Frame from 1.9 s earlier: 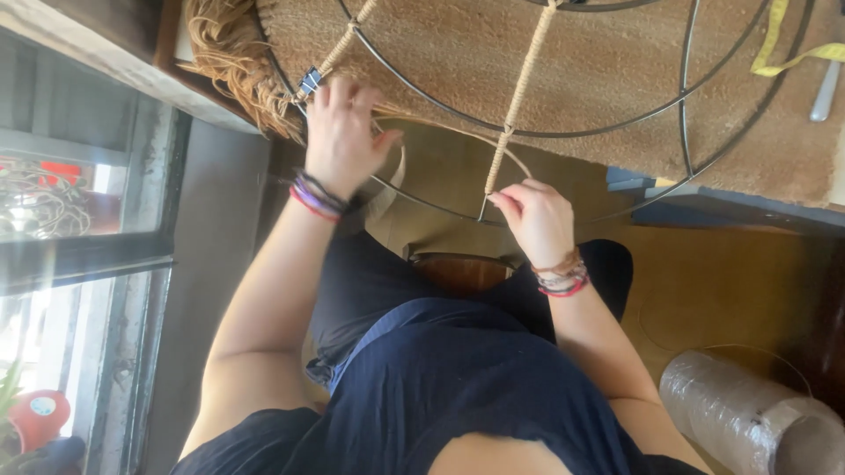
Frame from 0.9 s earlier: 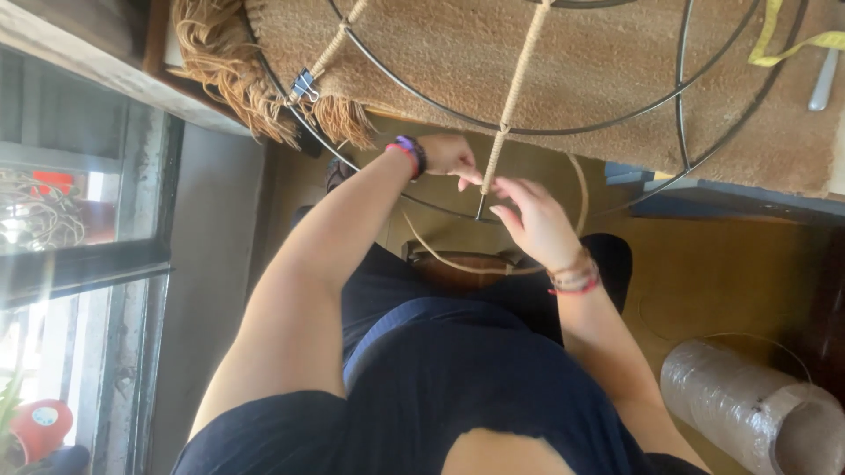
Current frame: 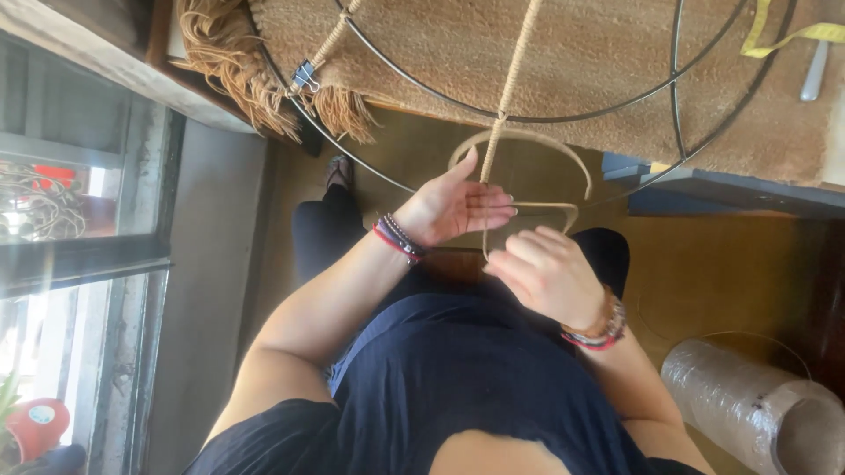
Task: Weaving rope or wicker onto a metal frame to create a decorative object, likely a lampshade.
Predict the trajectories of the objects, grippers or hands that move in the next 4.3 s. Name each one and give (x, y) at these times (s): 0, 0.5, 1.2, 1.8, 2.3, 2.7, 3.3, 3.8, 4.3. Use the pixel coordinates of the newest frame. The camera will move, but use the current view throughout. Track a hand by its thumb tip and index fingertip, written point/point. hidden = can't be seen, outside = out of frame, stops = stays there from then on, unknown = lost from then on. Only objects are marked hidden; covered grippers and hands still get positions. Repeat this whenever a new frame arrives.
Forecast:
tan wicker strip: (561, 207) (456, 297) (455, 125) (489, 273) (491, 184) (462, 133) (508, 235) (503, 173) (517, 165)
left hand: (473, 152)/(502, 194) (465, 171)/(462, 188) (392, 96)/(362, 93) (480, 188)/(474, 205) (488, 179)/(465, 180) (434, 147)/(426, 161) (485, 191)/(474, 209) (474, 166)/(457, 166) (484, 186)/(504, 213)
right hand: (487, 264)/(489, 262) (513, 198)/(507, 180) (529, 198)/(526, 214) (563, 206)/(575, 202) (496, 196)/(498, 201) (497, 238)/(500, 239) (541, 194)/(550, 200) (513, 198)/(514, 217) (479, 273)/(492, 266)

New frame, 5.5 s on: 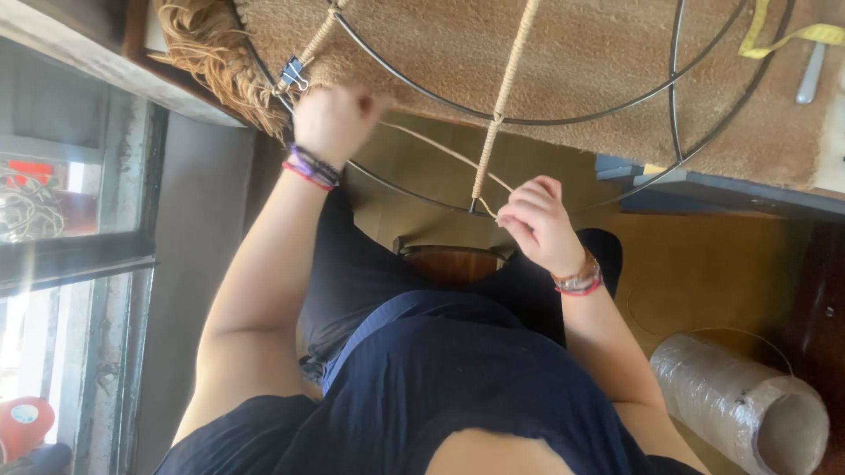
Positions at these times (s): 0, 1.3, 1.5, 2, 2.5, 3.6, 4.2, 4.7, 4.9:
tan wicker strip: (429, 141) (493, 207) (453, 182) (435, 123) (516, 306) (413, 145) (497, 160) (453, 311) (412, 279)
left hand: (406, 104)/(376, 119) (475, 183)/(462, 184) (482, 179)/(467, 169) (340, 103)/(317, 102) (456, 216)/(471, 226) (395, 97)/(365, 123) (480, 196)/(491, 219) (476, 199)/(469, 220) (448, 181)/(432, 191)
right hand: (498, 213)/(501, 223) (496, 168)/(519, 170) (491, 187)/(497, 176) (503, 209)/(504, 222) (574, 204)/(577, 210) (494, 204)/(489, 206) (485, 267)/(490, 262) (541, 168)/(537, 164) (509, 187)/(504, 187)

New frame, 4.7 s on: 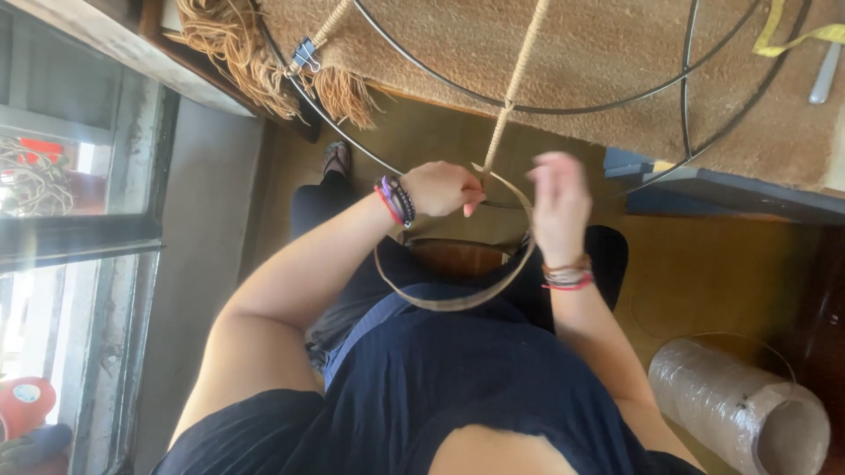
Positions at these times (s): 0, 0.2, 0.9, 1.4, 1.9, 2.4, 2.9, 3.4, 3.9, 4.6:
tan wicker strip: (456, 305) (415, 272) (436, 103) (469, 160) (439, 249) (441, 212) (435, 104) (528, 297) (434, 268) (461, 124)
left hand: (481, 193)/(473, 214) (453, 174)/(437, 184) (409, 119)/(398, 129) (474, 191)/(485, 206) (463, 182)/(448, 170) (488, 183)/(482, 148) (438, 196)/(443, 201) (475, 203)/(488, 213) (470, 153)/(469, 157) (474, 171)/(471, 184)
right hand: (547, 162)/(543, 159) (514, 182)/(509, 182) (491, 207)/(497, 204) (494, 260)/(499, 255) (497, 183)/(493, 180) (486, 201)/(497, 187) (491, 233)/(495, 220) (569, 254)/(573, 245) (468, 206)/(486, 205) (467, 200)/(488, 204)

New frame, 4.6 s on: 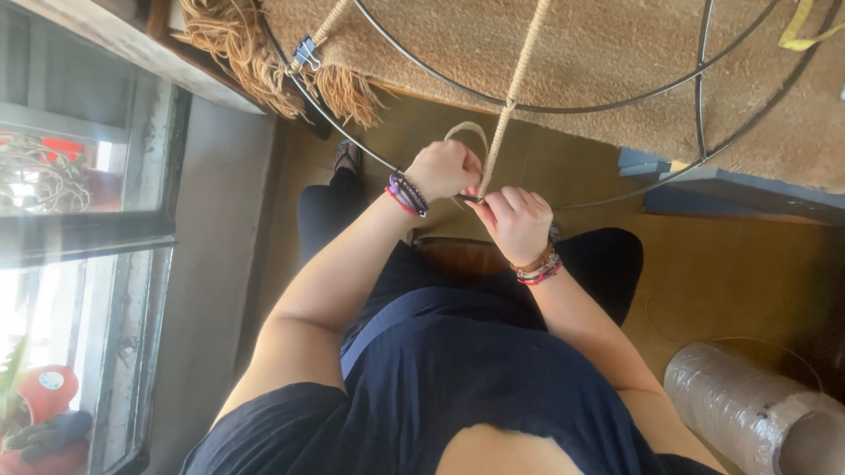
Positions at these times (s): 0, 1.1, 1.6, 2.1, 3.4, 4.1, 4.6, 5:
tan wicker strip: (465, 125) (480, 129) (467, 172) (417, 104) (466, 172) (560, 104) (589, 137) (589, 137)
black binder clip: hidden hidden outside outside (512, 172) (498, 177) (490, 176) (490, 176)
left hand: (478, 174)/(475, 186) (461, 197)/(476, 181) (499, 136)/(510, 145) (496, 117)/(503, 129) (518, 125)/(520, 138) (517, 121)/(520, 127) (495, 121)/(500, 130) (472, 148)/(476, 152)
right hand: (469, 203)/(491, 208) (486, 174)/(479, 189) (493, 154)/(489, 166) (574, 24)/outside (519, 164)/(519, 167) (504, 188)/(496, 170) (698, 104)/(704, 89) outside

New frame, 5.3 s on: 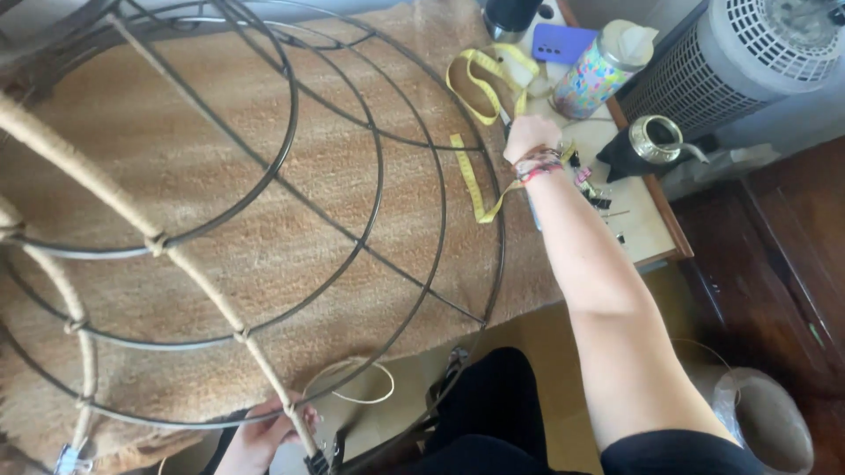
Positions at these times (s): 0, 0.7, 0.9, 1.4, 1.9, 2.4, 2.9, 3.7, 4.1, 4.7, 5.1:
tan wicker strip: (385, 373) (385, 373) (385, 373) (378, 357) (309, 453) (525, 366) (721, 136) (542, 179) (485, 161) stops
black-handled scissors: (508, 119) (375, 463) outside outside (402, 458) (541, 347) (718, 314) (581, 185) stops
mate cup with metal straw: (647, 145) (647, 145) (647, 145) (647, 145) (647, 145) (647, 145) (647, 145) (647, 145) (637, 146) (647, 130) (650, 73)
left hand: (299, 412)/(308, 405) (312, 400)/(317, 402) (312, 409)/(312, 421) (309, 392)/(312, 398) outside outside (752, 236)/(748, 238) (579, 191)/(570, 195) (661, 165)/(639, 102) (727, 121)/(654, 79) (746, 42)/(656, 9)
right hand: (517, 146)/(520, 140) outside/(401, 466) outside/(382, 473) outside/(384, 474) (406, 474)/(397, 439) (501, 385)/(507, 350) (681, 346)/(675, 317) (582, 255)/(577, 242) (747, 161)/(732, 154) (751, 13)/(740, 11) outside

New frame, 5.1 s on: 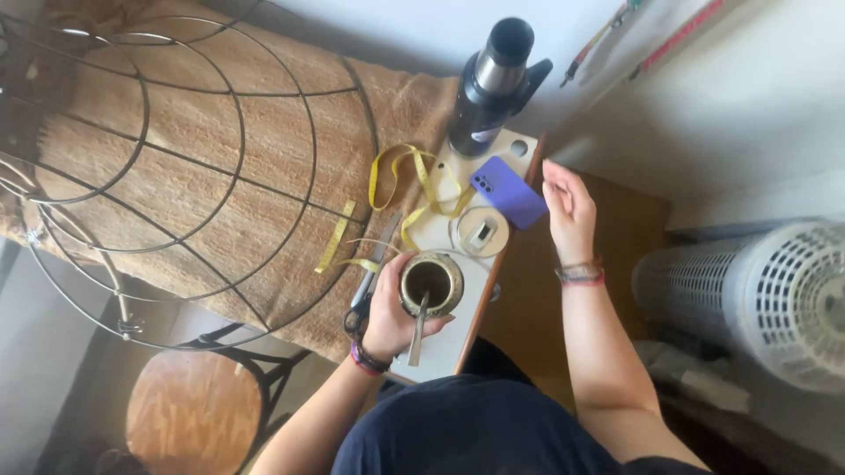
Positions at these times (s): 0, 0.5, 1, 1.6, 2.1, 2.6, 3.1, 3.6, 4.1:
mate cup with metal straw: (430, 284) (409, 262) (338, 304) (323, 337) (329, 321) (329, 321) (336, 315) (349, 297) (378, 245)
black thermos with handle: (488, 95) (485, 105) (406, 171) (367, 240) (357, 236) (360, 234) (370, 228) (404, 206) (441, 134)
left hand: (450, 321)/(407, 255) (440, 274)/(379, 230) (368, 323)/(282, 302) (338, 372)/(249, 370) (339, 357)/(252, 357) (336, 359)/(254, 356) (343, 351)/(263, 345) (355, 333)/(278, 315) (391, 269)/(316, 237)
right hand: (545, 186)/(547, 168) (536, 79)/(530, 82) (433, 129)/(449, 115) (380, 234)/(393, 178) (374, 243)/(392, 183) (377, 239)/(393, 182) (383, 236)/(403, 178) (418, 195)/(435, 145) (481, 85)/(491, 93)

